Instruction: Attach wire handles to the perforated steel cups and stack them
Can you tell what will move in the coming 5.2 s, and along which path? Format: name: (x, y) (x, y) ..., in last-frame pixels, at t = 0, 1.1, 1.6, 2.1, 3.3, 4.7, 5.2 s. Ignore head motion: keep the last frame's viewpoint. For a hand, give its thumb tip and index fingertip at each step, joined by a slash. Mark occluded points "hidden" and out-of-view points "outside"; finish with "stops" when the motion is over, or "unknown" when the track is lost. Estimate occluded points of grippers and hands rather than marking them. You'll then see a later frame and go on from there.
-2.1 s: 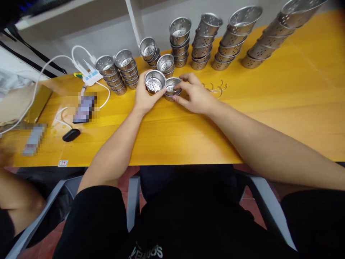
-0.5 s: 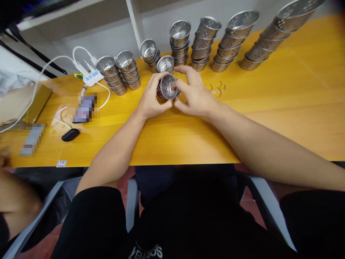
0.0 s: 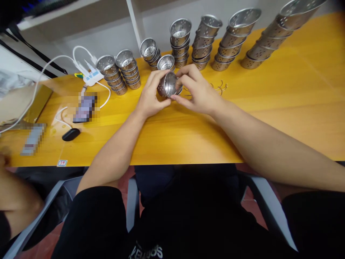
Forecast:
perforated steel cup: (169, 85) hidden (158, 76) (166, 87) (167, 88) (157, 74) (156, 73)
short stack of steel cups: (173, 89) (173, 89) (171, 89) (164, 101) (166, 98) (159, 85) (154, 82)
right hand: (167, 102)/(166, 89) (181, 90)/(188, 86) (173, 100)/(172, 83) (170, 104)/(165, 79) (168, 102)/(162, 94) (171, 99)/(170, 89) (169, 80)/(168, 63)

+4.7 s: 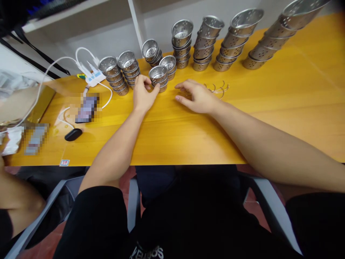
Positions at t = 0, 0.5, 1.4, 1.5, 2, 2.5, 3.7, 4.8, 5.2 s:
perforated steel cup: (168, 64) (168, 64) (177, 81) (172, 88) (170, 94) (170, 92) (155, 75) (147, 68) (150, 71)
perforated steel cup: (171, 75) (171, 75) (172, 94) (167, 98) (169, 100) (171, 103) stops
left hand: (158, 83)/(149, 84) (170, 96)/(163, 96) (175, 104)/(169, 81) (176, 107)/(170, 79) (175, 112)/(174, 84) (175, 110)/(172, 83) (162, 86)/(152, 69) (156, 78)/(145, 63) unknown
right hand: (173, 100)/(172, 90) (171, 81)/(170, 64) (175, 97)/(181, 92) (171, 102)/(176, 97) (172, 107)/(174, 101) (172, 110)/(171, 96) (183, 91)/(188, 87) (180, 99)/(184, 94) (180, 99)/(184, 95)

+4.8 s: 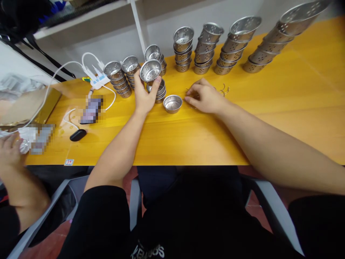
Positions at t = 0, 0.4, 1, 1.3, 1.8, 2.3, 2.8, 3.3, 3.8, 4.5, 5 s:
perforated steel cup: (150, 72) (153, 75) (156, 79) (156, 75) (156, 75) (156, 75) (156, 75) (156, 75) (156, 75) (156, 75) (158, 82)
perforated steel cup: (172, 104) (172, 104) (172, 104) (172, 104) (178, 85) (176, 90) (175, 88) (174, 87) (149, 71) (155, 73) (157, 74)
right hand: (181, 101)/(186, 96) (181, 100)/(185, 97) (181, 99)/(184, 95) (179, 109)/(173, 103) (178, 100)/(174, 98) (174, 109)/(172, 101) (174, 101)/(175, 92) (177, 95)/(178, 88) (178, 99)/(184, 97) (180, 102)/(183, 99) (178, 102)/(180, 95)

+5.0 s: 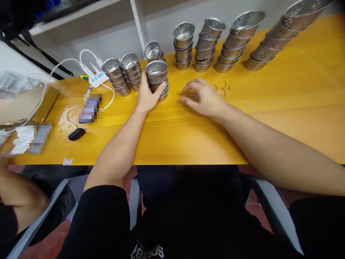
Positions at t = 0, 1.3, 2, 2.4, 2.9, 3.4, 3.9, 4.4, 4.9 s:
perforated steel cup: (161, 87) hidden (157, 80) (153, 79) (150, 77) stops
short stack of steel cups: (162, 95) (157, 91) (157, 86) (153, 86) (150, 84) stops
perforated steel cup: (158, 80) hidden (156, 74) (152, 74) (148, 71) stops
perforated steel cup: (156, 72) (157, 71) (155, 67) (150, 65) (147, 62) stops
perforated steel cup: (152, 50) (152, 50) (152, 50) (155, 51) (168, 59) (183, 68) (175, 94) (179, 87) (183, 80)
perforated steel cup: hidden hidden hidden hidden (168, 70) (179, 77) (176, 81) (173, 83) (171, 85)
perforated steel cup: hidden hidden hidden hidden (168, 76) (177, 83) hidden hidden (175, 93)
right hand: (178, 100)/(180, 93) (146, 88)/(146, 75) (166, 73)/(156, 51) (163, 68)/(162, 59) (169, 74)/(173, 71) (182, 83)/(186, 79) (177, 109)/(183, 104) (183, 102)/(187, 96) (186, 89)/(186, 91)

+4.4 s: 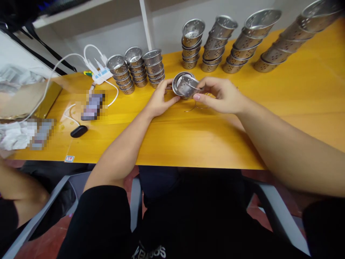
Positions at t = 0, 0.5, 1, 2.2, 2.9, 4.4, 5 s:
perforated steel cup: (188, 86) (193, 79) (206, 64) (180, 104) (185, 111) stops
perforated steel cup: (180, 82) (178, 84) (172, 84) (167, 81) (178, 89) (176, 90) (176, 91)
perforated steel cup: hidden (184, 92) (184, 92) (177, 115) (184, 122) stops
left hand: (180, 99)/(175, 82) (178, 99)/(171, 77) (176, 92)/(168, 72) (176, 90)/(164, 63) (184, 104)/(180, 79) (185, 102)/(174, 84) (180, 104)/(172, 85)
right hand: (191, 102)/(194, 97) (195, 88)/(194, 91) (176, 108)/(172, 81) (181, 118)/(172, 96) (177, 105)/(178, 100) (191, 104)/(196, 100) (192, 106)/(193, 102)

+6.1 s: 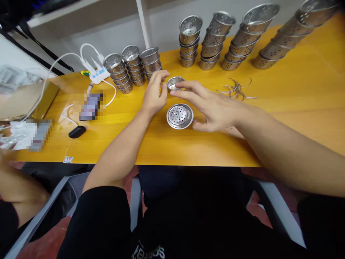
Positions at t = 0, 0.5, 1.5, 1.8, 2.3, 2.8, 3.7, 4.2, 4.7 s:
perforated steel cup: (180, 115) (180, 96) (184, 93) (185, 87) (184, 87) (182, 88) (165, 73) (170, 78) (174, 80)
left hand: (168, 82)/(170, 75) (167, 80)/(176, 78) (185, 109)/(185, 87) (184, 106)/(184, 79) (182, 108)/(184, 76) (185, 108)/(184, 77) (170, 84)/(160, 66) (173, 90)/(165, 69) (178, 91)/(170, 74)
right hand: (184, 128)/(167, 98) (181, 112)/(183, 109) (184, 101)/(186, 99) (186, 97)/(176, 90) (190, 101)/(187, 92) (191, 98)/(183, 89) (197, 93)/(192, 79) (188, 104)/(178, 93) (183, 99)/(179, 77)

